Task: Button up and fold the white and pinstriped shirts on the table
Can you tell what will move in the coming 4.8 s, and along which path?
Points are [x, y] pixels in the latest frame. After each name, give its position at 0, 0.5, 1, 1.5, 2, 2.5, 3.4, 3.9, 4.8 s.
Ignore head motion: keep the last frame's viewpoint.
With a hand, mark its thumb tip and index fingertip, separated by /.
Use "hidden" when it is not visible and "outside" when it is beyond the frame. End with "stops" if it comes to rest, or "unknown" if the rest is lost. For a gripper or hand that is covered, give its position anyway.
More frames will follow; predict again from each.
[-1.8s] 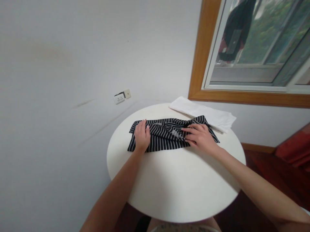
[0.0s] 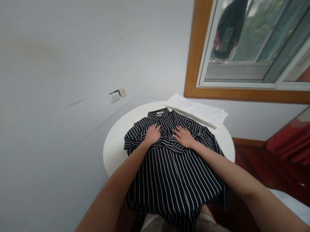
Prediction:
left hand: [159, 131]/[159, 126] [140, 149]/[150, 138] [144, 125]/[148, 122] [158, 131]/[162, 124] [165, 130]/[170, 126] [168, 128]/[171, 128] [166, 128]/[168, 126] [172, 132]/[174, 130] [172, 132]/[172, 131]
right hand: [174, 136]/[173, 130] [199, 147]/[195, 147] [190, 128]/[187, 126] [174, 141]/[172, 135] [172, 130]/[171, 127] [175, 128]/[174, 127] [178, 123]/[178, 124] [178, 118]/[178, 119] [176, 120]/[177, 121]

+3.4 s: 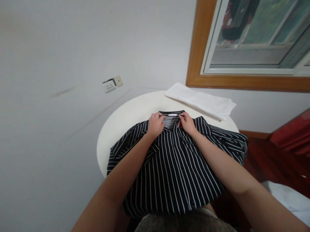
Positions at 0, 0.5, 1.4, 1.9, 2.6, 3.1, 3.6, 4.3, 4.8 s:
left hand: [165, 122]/[167, 119] [172, 126]/[175, 123] [172, 126]/[172, 125] [169, 130]/[172, 129] [175, 137]/[175, 133] [175, 135]/[174, 135] [173, 139]/[173, 133] [169, 121]/[165, 119] [166, 115]/[170, 111]
right hand: [179, 116]/[179, 117] [179, 110]/[180, 111] [177, 112]/[178, 113] [183, 109]/[183, 111] [184, 108]/[185, 110] [184, 108]/[185, 111] [188, 108]/[188, 110] [174, 132]/[171, 127] [174, 121]/[172, 121]

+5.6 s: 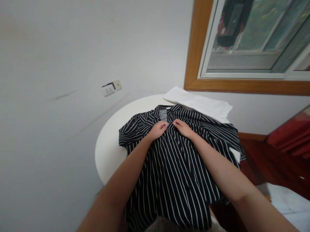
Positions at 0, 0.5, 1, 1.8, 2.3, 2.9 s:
left hand: [167, 126]/[169, 126] [169, 126]/[169, 126] [168, 126]/[169, 126] [165, 123]/[166, 122] [174, 130]/[175, 129] [173, 128]/[174, 125]
right hand: [174, 123]/[174, 126] [173, 123]/[174, 126] [172, 125]/[173, 128] [177, 117]/[181, 121] [178, 113]/[182, 119] [178, 113]/[180, 119]

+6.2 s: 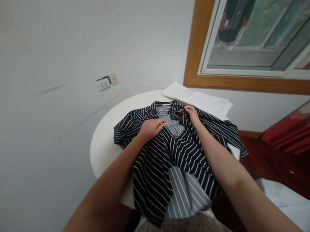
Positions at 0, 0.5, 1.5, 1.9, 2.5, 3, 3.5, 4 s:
black pinstriped shirt: [174, 153] [173, 153] [172, 151] [173, 152] [173, 151] [173, 150] [172, 148] [167, 152]
left hand: [165, 124]/[166, 122] [158, 119]/[158, 119] [164, 124]/[168, 125] [166, 127]/[168, 125] [166, 125]/[167, 125] [162, 121]/[163, 122] [152, 124]/[142, 119] [157, 122]/[158, 118]

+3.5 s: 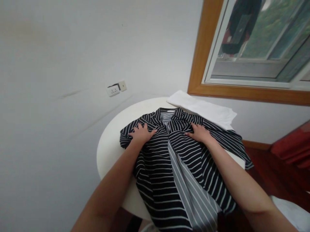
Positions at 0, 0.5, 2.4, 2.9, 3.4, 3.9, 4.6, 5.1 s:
black pinstriped shirt: [175, 155] [170, 158] [135, 114] [133, 115] [136, 115] [125, 119] stops
white shirt: [203, 108] [203, 108] [203, 108] [203, 108] [205, 109] [194, 124] [199, 149] [202, 149]
left hand: [157, 130]/[147, 124] [161, 127]/[163, 124] [133, 114]/[121, 105] [136, 124]/[132, 117] [136, 120]/[130, 107] [153, 127]/[153, 119] [150, 129]/[147, 127] [154, 132]/[148, 132]
right hand: [186, 133]/[190, 124] [178, 131]/[177, 120] [191, 118]/[189, 119] [202, 120]/[200, 115] [209, 118]/[206, 115] [219, 132]/[211, 127] [236, 154]/[238, 149] [249, 153]/[250, 152]

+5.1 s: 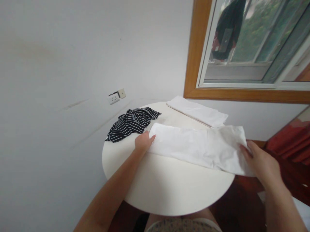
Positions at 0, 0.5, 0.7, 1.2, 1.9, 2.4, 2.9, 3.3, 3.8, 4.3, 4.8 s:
white shirt: [199, 146] [179, 124] [172, 130] [177, 129] [184, 136] [182, 161] [180, 159] [182, 181] [180, 172] [179, 177] [181, 177]
left hand: [154, 135]/[149, 135] [138, 123]/[134, 123] [140, 129]/[135, 126] [139, 127]/[139, 124] [137, 128]/[139, 127] [139, 147]/[140, 155] [166, 143]/[166, 135] [167, 146]/[165, 143] [165, 109]/[164, 105] [168, 137]/[168, 132] [160, 140]/[155, 144]
right hand: [240, 148]/[241, 147] [219, 119]/[221, 119] [205, 124]/[206, 123] [212, 125]/[211, 124] [235, 145]/[233, 148] [237, 142]/[231, 146] [194, 138]/[186, 133] [200, 140]/[200, 143] [187, 109]/[186, 105] [181, 141]/[179, 137] [205, 133]/[203, 133]

